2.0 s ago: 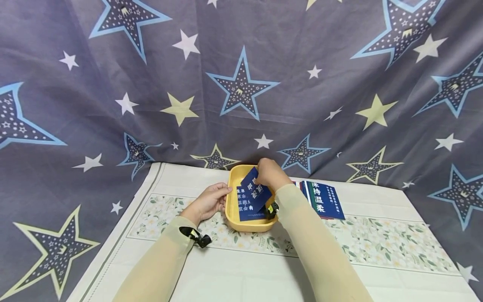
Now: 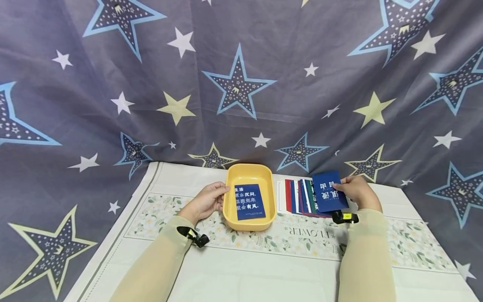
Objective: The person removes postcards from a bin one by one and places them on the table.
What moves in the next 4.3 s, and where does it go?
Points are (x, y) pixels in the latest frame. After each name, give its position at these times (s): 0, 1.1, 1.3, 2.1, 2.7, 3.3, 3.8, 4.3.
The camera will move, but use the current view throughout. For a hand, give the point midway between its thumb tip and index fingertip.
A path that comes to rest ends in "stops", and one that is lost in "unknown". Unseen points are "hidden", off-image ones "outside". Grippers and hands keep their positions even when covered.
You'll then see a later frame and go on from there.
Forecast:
blue postcard with four lines of white text: (249, 202) (249, 202) (249, 202) (249, 202) (249, 202) (249, 201) (256, 185) (283, 176)
right hand: (328, 187) (326, 189) (316, 178) (253, 179) (238, 189) (243, 188) (254, 174) (282, 167)

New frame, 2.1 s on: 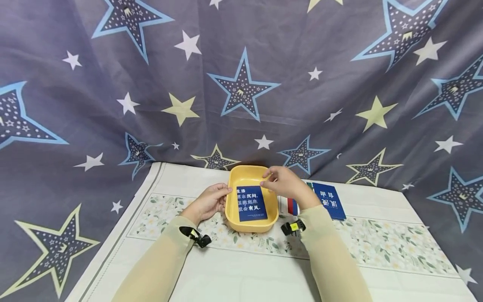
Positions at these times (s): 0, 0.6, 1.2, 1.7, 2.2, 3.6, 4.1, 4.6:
blue postcard with four lines of white text: (251, 203) (251, 203) (251, 202) (259, 186) (286, 178) (330, 198) stops
right hand: (256, 181) (240, 190) (245, 189) (256, 176) (284, 169) (332, 192) (331, 196) (330, 196)

